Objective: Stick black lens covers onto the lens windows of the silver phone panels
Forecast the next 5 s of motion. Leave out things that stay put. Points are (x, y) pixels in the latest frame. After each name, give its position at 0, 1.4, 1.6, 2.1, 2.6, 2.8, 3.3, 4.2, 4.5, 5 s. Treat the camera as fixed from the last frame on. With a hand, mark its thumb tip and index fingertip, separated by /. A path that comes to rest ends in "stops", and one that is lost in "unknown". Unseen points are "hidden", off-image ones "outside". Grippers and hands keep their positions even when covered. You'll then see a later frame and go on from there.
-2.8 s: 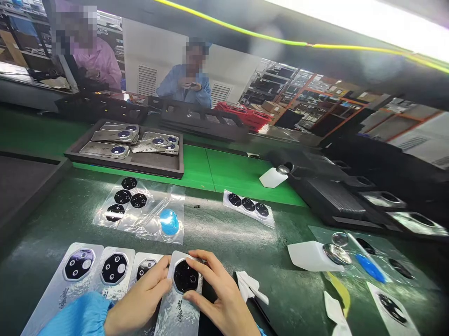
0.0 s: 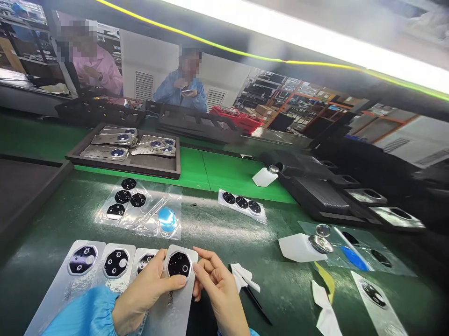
silver phone back panel: (172, 301) (169, 308) (168, 307) (165, 307) (171, 306) (176, 304) (176, 304) (188, 310) (185, 308) (177, 308)
left hand: (191, 273)/(185, 260) (192, 281)/(192, 274) (190, 278)/(190, 266) (182, 282)/(179, 246) (184, 275)/(187, 256) (184, 269)/(184, 261) (186, 273)/(178, 272) (177, 255)/(174, 242) (175, 253)/(175, 242) (182, 263)/(187, 251)
right hand: (195, 260)/(191, 251) (199, 266)/(196, 258) (197, 268)/(194, 255) (189, 269)/(191, 283) (194, 261)/(190, 275) (186, 275)/(185, 272) (186, 274)/(185, 279) (195, 265)/(187, 252) (195, 264)/(189, 249) (200, 270)/(200, 245)

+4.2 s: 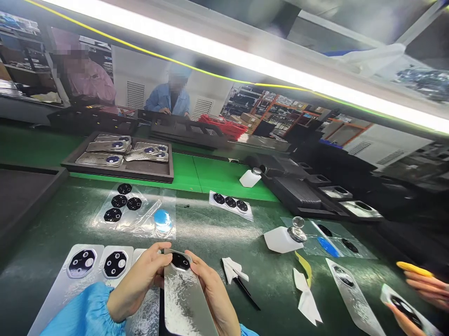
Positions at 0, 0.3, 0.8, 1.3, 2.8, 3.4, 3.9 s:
silver phone back panel: (186, 301) (183, 299) (175, 297) (174, 296) (167, 305) (162, 315) outside
black lens cover: (180, 260) (179, 260) (181, 262) (181, 262) (174, 274) (174, 282) (164, 298)
left hand: (174, 251)/(171, 242) (172, 249)/(172, 241) (179, 256)/(183, 247) (178, 258)/(179, 252) (178, 256)/(163, 266) (172, 276)/(167, 275) (157, 293)/(157, 297)
right hand: (190, 258)/(183, 249) (190, 258)/(185, 247) (195, 261)/(195, 241) (195, 262)/(194, 241) (180, 258)/(183, 273) (183, 265)/(179, 278) (174, 285)/(172, 293)

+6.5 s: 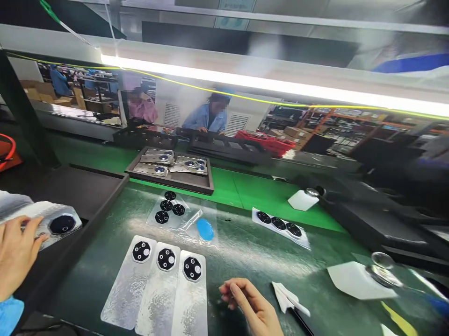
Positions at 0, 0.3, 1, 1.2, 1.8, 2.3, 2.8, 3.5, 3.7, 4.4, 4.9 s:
silver phone back panel: (190, 299) (190, 299) (190, 299) (190, 299) (190, 299) (190, 299) (206, 279) (226, 239) (225, 234) stops
black lens cover: (178, 209) (178, 209) (179, 209) (178, 209) (178, 208) (177, 209) (206, 200) (241, 239) (242, 239) (237, 241) (237, 241)
left hand: (43, 235)/(47, 220) (116, 262)/(120, 238) (193, 302)/(191, 257) (191, 303)/(191, 260) (192, 292)/(192, 249) (191, 302)/(195, 257) (204, 278)/(200, 233) (213, 253)/(205, 242) (214, 251)/(206, 243) (214, 254)/(206, 244) (215, 250)/(208, 243)
right hand: (232, 283)/(224, 288) (219, 273)/(214, 276) (177, 209)/(179, 203) (176, 207)/(178, 201) (175, 204)/(177, 199) (172, 210)/(173, 202) (204, 208)/(204, 195) (245, 243)/(241, 229) (244, 243)/(240, 231) (239, 243)/(235, 233) (239, 243)/(235, 234)

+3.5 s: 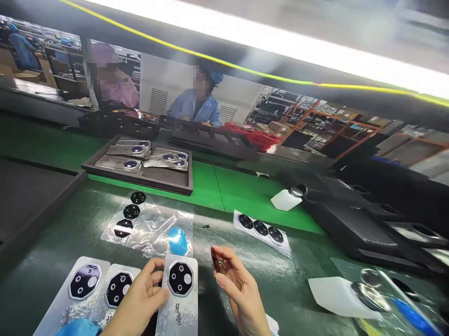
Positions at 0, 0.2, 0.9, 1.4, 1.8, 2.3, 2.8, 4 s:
silver phone back panel: (178, 306) (180, 292) (176, 290) (176, 291) (177, 295) (177, 295) (176, 295) (171, 303)
black lens cover: (215, 260) (214, 257) (207, 257) (207, 257) (207, 258) (206, 259) (206, 259) (183, 280)
left hand: (176, 285)/(172, 264) (178, 283)/(173, 264) (177, 286)/(171, 265) (179, 283)/(175, 265) (179, 286)/(175, 266) (178, 287)/(175, 267) (177, 289)/(175, 268) (177, 294)/(174, 269)
right hand: (218, 270)/(214, 248) (217, 269)/(214, 249) (212, 268)/(208, 250) (211, 268)/(208, 251) (211, 268)/(208, 252) (211, 268)/(208, 252) (210, 269)/(207, 253) (191, 297)/(184, 271)

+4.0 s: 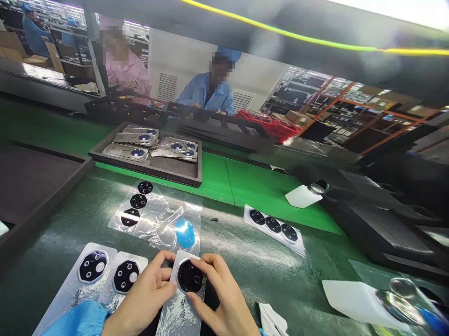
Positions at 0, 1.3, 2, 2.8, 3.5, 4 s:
silver phone back panel: (180, 306) (178, 312) (177, 321) (175, 318) (171, 321) (177, 321)
black lens cover: (190, 275) (186, 278) (185, 283) (182, 279) (182, 277) (186, 277)
left hand: (183, 286)/(180, 261) (178, 268)/(179, 257) (184, 270)/(183, 268) (182, 262)/(179, 265) (193, 291)/(186, 264) (189, 285)/(185, 255)
right hand: (196, 289)/(191, 264) (192, 291)/(186, 263) (187, 290)/(183, 266) (197, 276)/(195, 253) (201, 273)/(192, 257) (189, 285)/(187, 268)

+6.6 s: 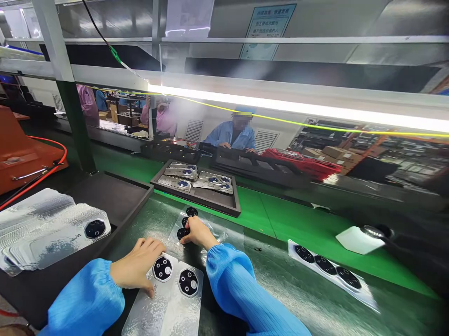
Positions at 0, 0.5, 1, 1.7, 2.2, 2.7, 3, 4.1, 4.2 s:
silver phone back panel: (149, 299) (147, 297) (182, 300) (241, 305) (240, 304) (240, 305) (240, 306) (239, 312) (239, 313)
black lens cover: (183, 234) (184, 235) (194, 227) (277, 267) (275, 274) (271, 275) (268, 275) (246, 284) (246, 283)
left hand: (157, 294)/(166, 260) (148, 288)/(162, 256) (181, 298)/(180, 242) (240, 287)/(242, 279) (238, 284)/(241, 276) (239, 283)/(241, 277) (240, 284)/(242, 278) (239, 287)/(246, 284) (238, 287)/(245, 282)
right hand: (182, 230)/(184, 224) (184, 242)/(181, 230) (192, 234)/(191, 222) (280, 272)/(270, 259) (277, 281)/(271, 268) (272, 280)/(268, 268) (267, 282)/(265, 266) (250, 297)/(246, 271) (251, 297)/(246, 271)

